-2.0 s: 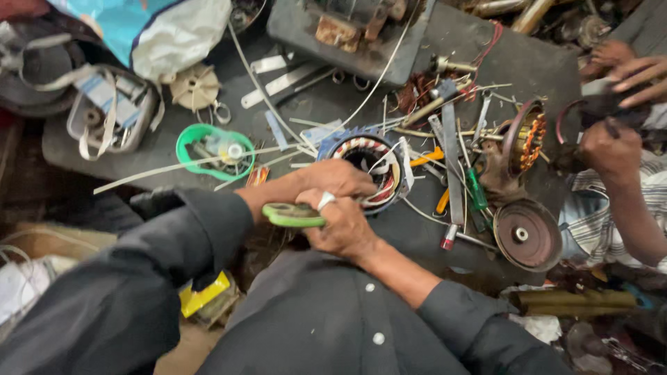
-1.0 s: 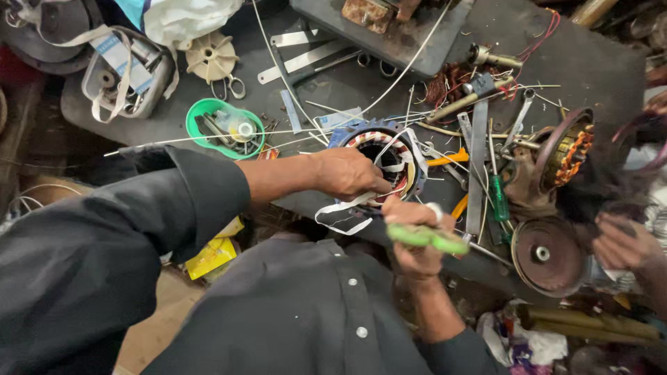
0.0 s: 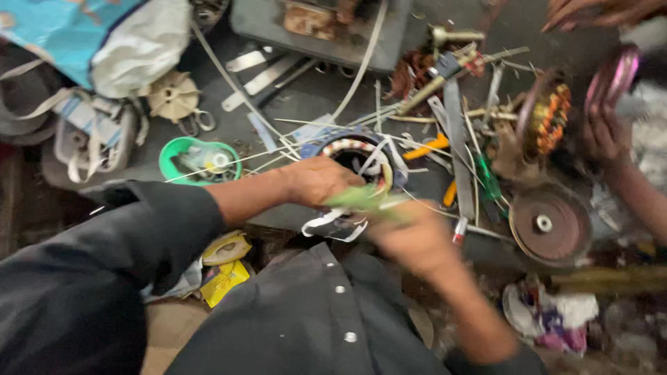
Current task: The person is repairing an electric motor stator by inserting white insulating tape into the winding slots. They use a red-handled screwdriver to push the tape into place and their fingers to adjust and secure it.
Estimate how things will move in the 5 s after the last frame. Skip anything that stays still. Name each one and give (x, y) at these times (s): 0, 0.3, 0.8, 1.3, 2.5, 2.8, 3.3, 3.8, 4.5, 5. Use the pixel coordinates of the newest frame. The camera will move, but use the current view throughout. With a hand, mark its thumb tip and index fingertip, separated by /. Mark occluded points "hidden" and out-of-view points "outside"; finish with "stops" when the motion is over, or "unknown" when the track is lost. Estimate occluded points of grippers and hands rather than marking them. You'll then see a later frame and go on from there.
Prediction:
green-handled scissors: (365, 201) (464, 128) stops
white insulating tape strip: (333, 225) (335, 226) (407, 204) (361, 162) (451, 224) (420, 181) (468, 168) (456, 173) (446, 167) (442, 172)
left hand: (350, 204)/(365, 196) (349, 204)/(371, 201) (349, 204)/(366, 194) (351, 198)/(361, 193) (345, 185)/(348, 175) (349, 177)/(344, 176) (376, 174)/(368, 176) (348, 205)/(348, 199) (348, 205)/(351, 199) (351, 205)/(346, 197)
right hand: (364, 220)/(351, 203) (407, 210)/(429, 187) (424, 207)/(421, 202) (377, 222)/(366, 219) (309, 133)/(289, 124) (462, 171)/(464, 147) (361, 191)/(362, 179) (359, 190)/(353, 185) (349, 170)/(350, 169) (381, 210)/(398, 200)

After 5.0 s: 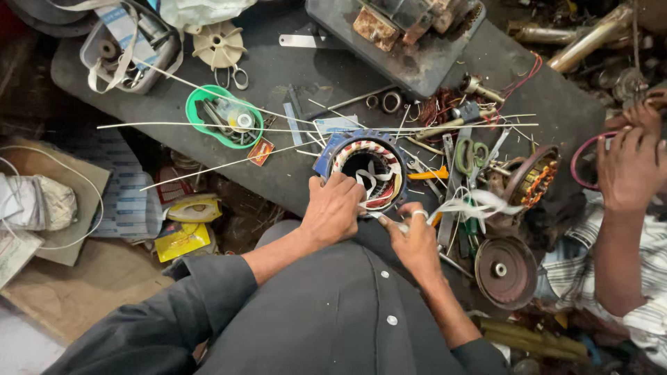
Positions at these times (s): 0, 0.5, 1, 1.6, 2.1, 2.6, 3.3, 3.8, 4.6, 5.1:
white insulating tape strip: (448, 206) (384, 233) (377, 231) (379, 221) (373, 223) (378, 237) (385, 240) (368, 225) (345, 257) (370, 252)
blue motor stator: (365, 172) (365, 173) (362, 172) (363, 170) (356, 174) (352, 180) (361, 189) (342, 163) (350, 172) (350, 172)
left hand: (361, 210)/(359, 201) (359, 209)/(367, 205) (358, 210)/(367, 203) (358, 209)/(367, 200) (371, 175)/(361, 166) (413, 183)/(402, 149) (370, 232)/(362, 209) (323, 178)/(281, 159) (344, 205)/(333, 217) (363, 217)/(341, 221)
right hand: (383, 222)/(399, 217) (399, 258)/(402, 261) (397, 243)/(396, 243) (387, 230)/(390, 219) (387, 234)/(386, 237) (386, 239)/(383, 246) (388, 235)/(387, 246) (357, 215)/(352, 223) (374, 249)/(371, 247) (444, 229)/(448, 215)

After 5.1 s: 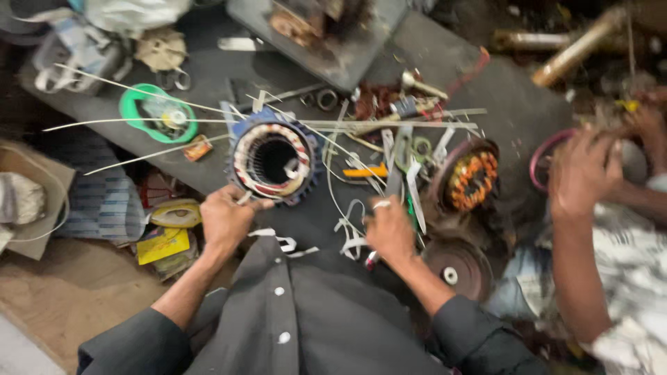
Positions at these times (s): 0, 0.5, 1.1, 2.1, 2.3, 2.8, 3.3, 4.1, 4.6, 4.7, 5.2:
white insulating tape strip: (276, 240) (255, 229) (242, 260) (203, 247) (275, 264) (269, 261) (263, 225) (266, 213) (265, 220) (323, 211) (325, 218)
red-headed mallet: (372, 259) (369, 257) (384, 241) (256, 170) (264, 160) (290, 174) (307, 159) (301, 169) (303, 181) (288, 186) (284, 176)
blue motor stator: (272, 158) (271, 156) (280, 161) (276, 158) (276, 159) (278, 171) (269, 158) (267, 160) (270, 163) stops
left hand: (269, 203)/(247, 208) (269, 198)/(245, 205) (268, 204)/(243, 213) (259, 197)/(243, 202) (258, 197)/(243, 204) (260, 205)/(238, 214) (253, 201)/(231, 205) stops
right hand: (370, 221)/(375, 207) (404, 273)/(406, 270) (381, 267)/(379, 255) (276, 198)/(232, 175) (277, 192)/(255, 174) (285, 198)/(285, 170) (273, 196)/(275, 169) (281, 197)/(282, 170) (276, 208)/(283, 179) (271, 205)/(280, 177) (262, 201)/(267, 168)

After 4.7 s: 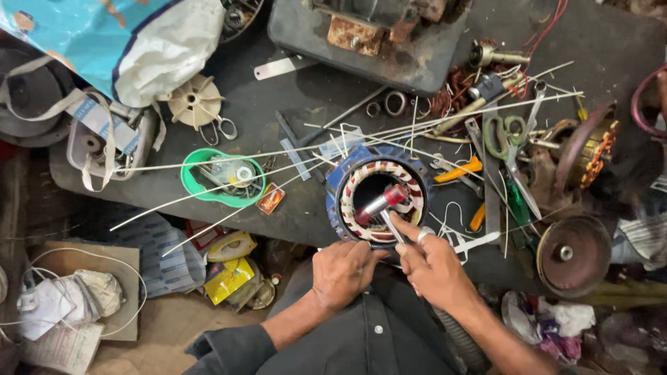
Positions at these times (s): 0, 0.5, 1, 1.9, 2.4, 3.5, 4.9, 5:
white insulating tape strip: (474, 243) (479, 249) (395, 290) (422, 304) (401, 302) (364, 241) stops
red-headed mallet: (381, 204) (381, 199) (367, 207) (370, 178) (380, 187) (390, 202) (387, 176) (390, 195)
blue motor stator: (379, 197) (381, 192) (380, 186) (370, 184) (378, 191) (373, 195) stops
left hand: (386, 252)/(362, 262) (383, 250)/(362, 261) (385, 249)/(367, 256) (389, 254)/(369, 268) (387, 250)/(367, 266) (378, 245)/(361, 262) stops
right hand: (404, 245)/(399, 210) (401, 247)/(395, 211) (411, 261)/(386, 233) (417, 221)/(400, 197) (414, 222)/(399, 200) (435, 214)/(404, 194) (430, 201)/(397, 184) (427, 202)/(394, 185)

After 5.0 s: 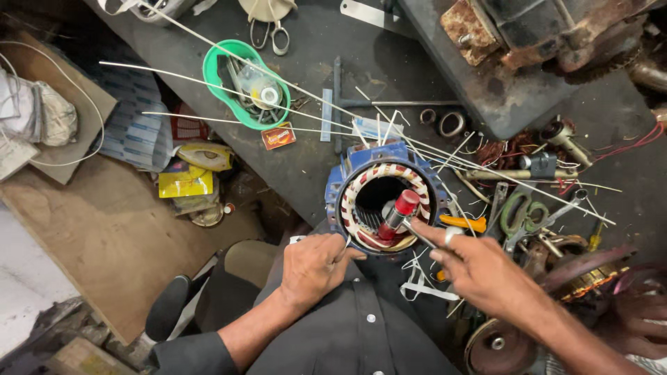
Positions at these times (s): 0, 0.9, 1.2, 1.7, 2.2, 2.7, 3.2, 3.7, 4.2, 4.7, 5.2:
white insulating tape strip: (347, 242) (352, 289) (366, 320) (351, 336) (351, 282) (356, 271) (356, 266) (348, 267) (350, 264) (364, 267) (356, 278)
red-headed mallet: (399, 214) (392, 194) (358, 222) (383, 202) (530, 240) stops
blue motor stator: (384, 201) (390, 191) (393, 191) (381, 191) (405, 186) stops
left hand: (363, 252)/(334, 259) (366, 254)/(337, 257) (365, 254)/(340, 254) (359, 263)/(333, 259) (339, 301)/(338, 299) (334, 332)/(334, 329) (329, 340)/(332, 333) (352, 260)/(349, 267) (353, 263)/(348, 234) (355, 273)/(341, 244) (357, 257)/(372, 242)
right hand: (436, 249)/(416, 211) (404, 260)/(398, 224) (397, 296)/(370, 259) (407, 293)/(403, 268) (421, 282)/(425, 264) (352, 282)/(356, 267) (349, 287)/(352, 275) (338, 286)/(337, 280) (344, 283)/(345, 278) (370, 263)/(374, 262) (373, 270)/(376, 257)

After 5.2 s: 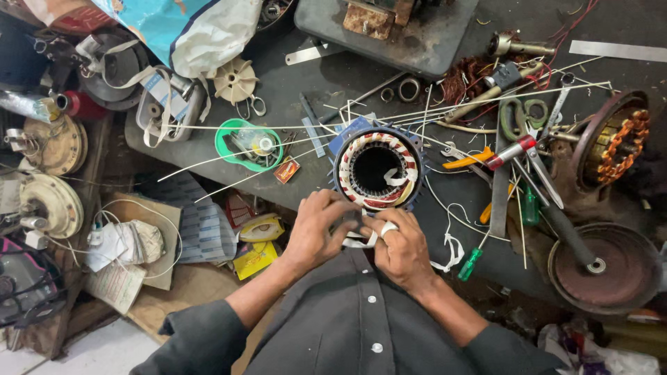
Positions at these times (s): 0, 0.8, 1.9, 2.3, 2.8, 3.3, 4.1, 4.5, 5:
white insulating tape strip: (360, 240) (378, 213) (361, 267) (363, 276) (368, 279) (406, 269) (372, 242) (362, 223) hidden
blue motor stator: (376, 167) (374, 163) (365, 171) (364, 172) (368, 171) (373, 176) (364, 180) (367, 187) (372, 186)
small green screwdriver: (470, 264) (470, 264) (493, 249) (501, 244) stops
white wire lacing hook: (455, 216) (455, 216) (455, 216) (455, 216) (437, 226) (392, 224) (353, 205) (358, 143) (364, 145)
left hand: (354, 225)/(357, 207) (367, 209)/(367, 200) (363, 208)/(368, 207) (359, 211)/(364, 209) (365, 211)/(371, 208) (369, 243)/(377, 234) (351, 237)/(362, 215) (353, 235)/(363, 221) (356, 225)/(359, 218)
right hand: (369, 228)/(365, 217) (398, 204)/(393, 198) (432, 267)/(444, 257) (495, 258)/(512, 250) (436, 218)/(448, 214) (406, 201)/(411, 195) (399, 252)/(388, 232) (423, 196)/(402, 178) (414, 194)/(411, 191)

